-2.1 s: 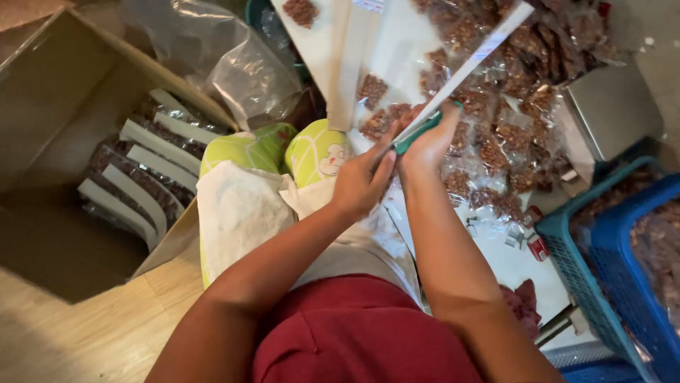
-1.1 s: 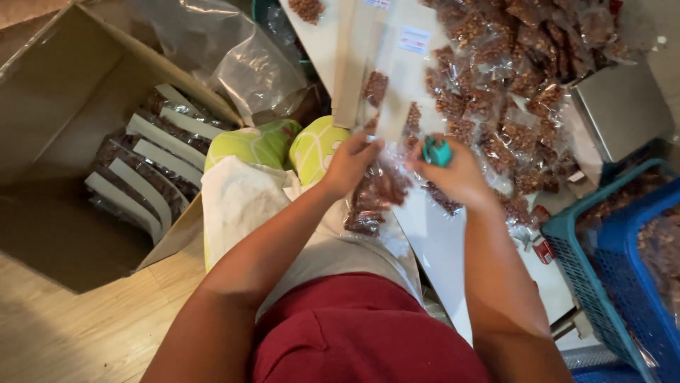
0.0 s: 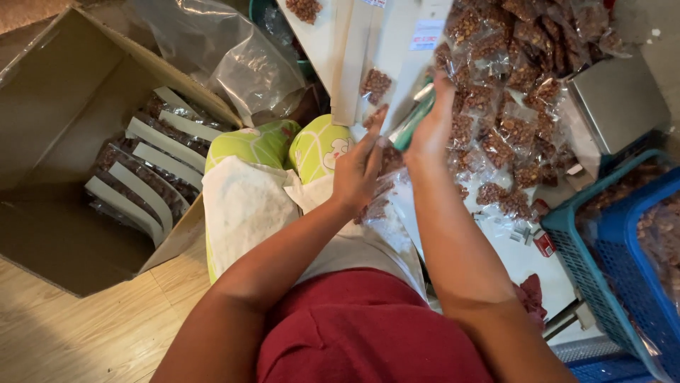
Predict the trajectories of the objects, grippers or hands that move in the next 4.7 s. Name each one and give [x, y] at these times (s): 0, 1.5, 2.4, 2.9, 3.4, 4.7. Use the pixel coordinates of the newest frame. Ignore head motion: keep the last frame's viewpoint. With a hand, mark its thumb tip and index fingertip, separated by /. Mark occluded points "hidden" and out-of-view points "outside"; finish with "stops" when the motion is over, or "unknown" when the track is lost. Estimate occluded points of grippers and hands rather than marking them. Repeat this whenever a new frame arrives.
green stapler: [414, 119] [432, 136] [420, 117] [452, 171] [438, 124] [430, 180]
cardboard strip with snack packets: [395, 117] [381, 139] [403, 124] [365, 147] [392, 134] [375, 140]
left hand: [380, 149]/[382, 115] [368, 129]/[373, 129] [395, 145]/[399, 122] [372, 130]/[359, 134] [380, 120]/[385, 115] [376, 127]/[367, 119]
right hand: [442, 80]/[425, 64] [404, 158]/[410, 146] [458, 81]/[423, 101] [435, 192]/[437, 187] [404, 133]/[413, 127] [420, 185]/[433, 177]

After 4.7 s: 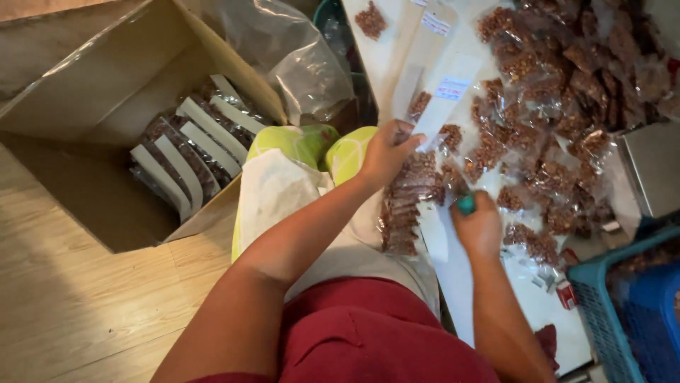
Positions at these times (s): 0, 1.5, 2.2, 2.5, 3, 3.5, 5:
green stapler: [465, 203] [504, 125] [501, 140] [501, 130] [498, 114] [581, 180] [478, 127]
cardboard strip with snack packets: [420, 154] [428, 159] [429, 159] [433, 158] [440, 156] [341, 149] [235, 132]
left hand: [424, 141]/[416, 132] [437, 144]/[428, 139] [440, 122]/[439, 120] [447, 127]/[451, 113] [454, 141]/[466, 115] [334, 125]/[335, 115] [365, 121]/[369, 120]
right hand: [455, 206]/[469, 200] [481, 128]/[506, 124] [466, 151]/[477, 144] [458, 129]/[475, 129] [544, 86]/[522, 94] [523, 166]/[558, 126] [462, 140]/[464, 138]

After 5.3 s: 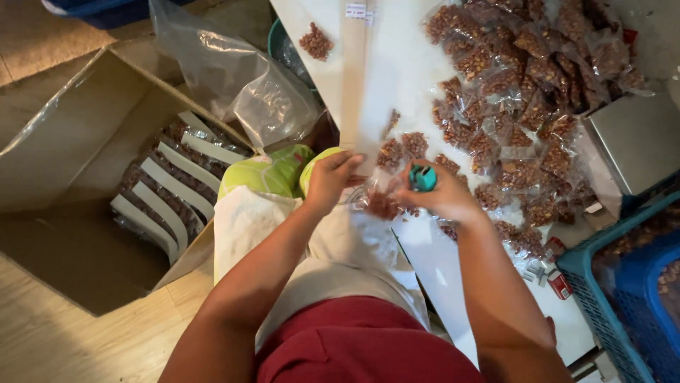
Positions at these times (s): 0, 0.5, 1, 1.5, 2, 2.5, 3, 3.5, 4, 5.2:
green stapler: [423, 178] [431, 158] [451, 138] [423, 143] [508, 160] [447, 153] [453, 131] [503, 153] [464, 175] [474, 141]
cardboard strip with snack packets: [356, 90] [389, 97] [399, 89] [481, 91] [389, 90] [413, 86] [455, 80] [416, 98] [413, 94] [425, 104]
small clear packet of nuts: [380, 200] [386, 185] [390, 178] [381, 180] [374, 182] hidden hidden hidden hidden hidden
left hand: [359, 157]/[355, 154] [383, 164]/[381, 154] [383, 158]/[383, 146] [392, 165]/[391, 152] [373, 156]/[379, 144] [391, 151]/[398, 139] [405, 155]/[413, 123] [396, 173]/[395, 173] [387, 159]/[391, 160] [407, 175]/[405, 163]
right hand: [399, 202]/[406, 192] [389, 168]/[409, 156] [468, 95]/[452, 112] [442, 115]/[436, 120] [494, 159]/[505, 161] [416, 149]/[426, 151] [493, 88]/[469, 93] [484, 158]/[510, 156] [439, 190]/[442, 179] [443, 127]/[460, 135]

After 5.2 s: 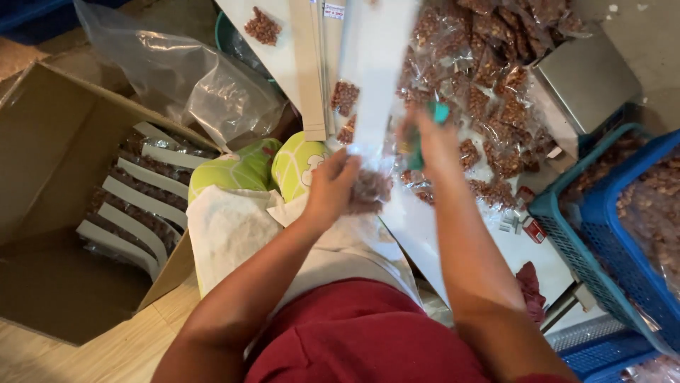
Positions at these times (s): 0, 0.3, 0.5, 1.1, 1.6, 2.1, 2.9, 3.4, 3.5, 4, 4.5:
green stapler: [431, 122] [441, 171] [426, 174] [386, 145] [384, 132] [406, 130] [390, 144] [378, 134] [383, 137] [477, 168] [434, 168]
cardboard strip with snack packets: [377, 90] [326, 110] [331, 107] [352, 103] [376, 91] [354, 136] [356, 115] [382, 109] [393, 110] [338, 132] [352, 132]
small clear packet of nuts: hidden hidden hidden hidden hidden hidden [454, 166] [454, 166] [454, 166] [462, 162] [388, 177]
left hand: [369, 162]/[367, 151] [340, 161]/[331, 162] [341, 158]/[328, 159] [326, 151]/[344, 154] [354, 160]/[358, 134] [346, 165]/[346, 154] [342, 153]/[348, 153] [357, 158]/[360, 132] [365, 165]/[364, 150] [337, 156]/[333, 152] [355, 157]/[352, 147]
right hand: [399, 111]/[418, 118] [430, 177]/[443, 170] [416, 187]/[428, 174] [357, 157]/[369, 149] [406, 85]/[389, 97] [384, 146]/[401, 133] [364, 153]/[374, 146] [418, 85]/[394, 100] [418, 96]/[390, 116] [461, 179]/[483, 169] [410, 182]/[412, 172]

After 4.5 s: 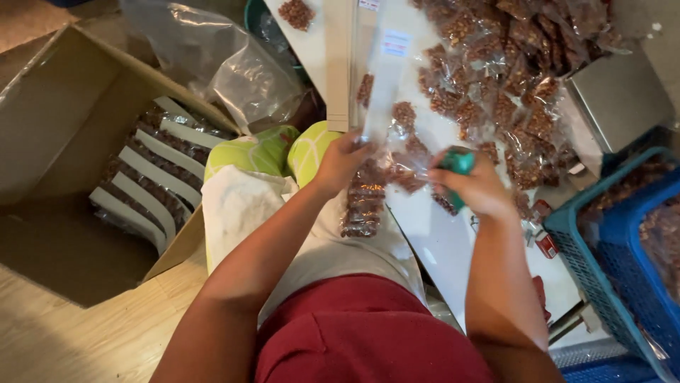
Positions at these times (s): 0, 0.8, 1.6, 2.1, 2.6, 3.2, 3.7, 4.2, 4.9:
green stapler: [458, 165] [410, 125] [467, 147] [424, 133] [417, 119] [468, 156] [443, 145] [417, 117] [426, 110]
cardboard strip with snack packets: [375, 122] [408, 115] [368, 132] [387, 122] [405, 119] [361, 145] [368, 137] [376, 131] [388, 141]
small clear packet of nuts: hidden hidden hidden hidden hidden [440, 175] [395, 160] [378, 147] hidden
left hand: [377, 148]/[374, 137] [384, 150]/[389, 128] [367, 143]/[363, 128] [372, 128]/[378, 116] [387, 142]/[394, 125] [364, 144]/[356, 132] [372, 136]/[369, 115] [363, 128]/[369, 115] [375, 144]/[374, 113]
right hand: [432, 177]/[434, 167] [451, 83]/[427, 100] [439, 148]/[445, 144] [390, 131]/[400, 131] [465, 76]/[432, 89] [444, 166]/[462, 156] [415, 161]/[417, 149] [384, 124]/[396, 117] [461, 76]/[449, 69]

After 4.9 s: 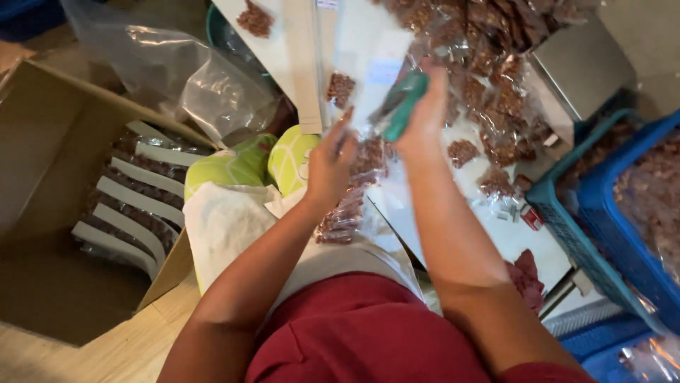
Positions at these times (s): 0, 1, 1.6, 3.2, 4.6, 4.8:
green stapler: [402, 104] [402, 104] [396, 94] [419, 82] [494, 143] [463, 152]
cardboard strip with snack packets: [367, 138] [355, 133] [368, 133] [361, 139] [126, 172] [126, 172]
left hand: [353, 142]/[350, 111] [333, 105]/[344, 108] [356, 123]/[359, 94] [353, 108]/[356, 91] [187, 158]/[181, 154] [276, 112]/[261, 115]
right hand: [432, 67]/[420, 61] [363, 121]/[377, 103] [426, 49]/[401, 45] [431, 36]/[416, 49] [491, 114]/[491, 114] [467, 146]/[475, 140]

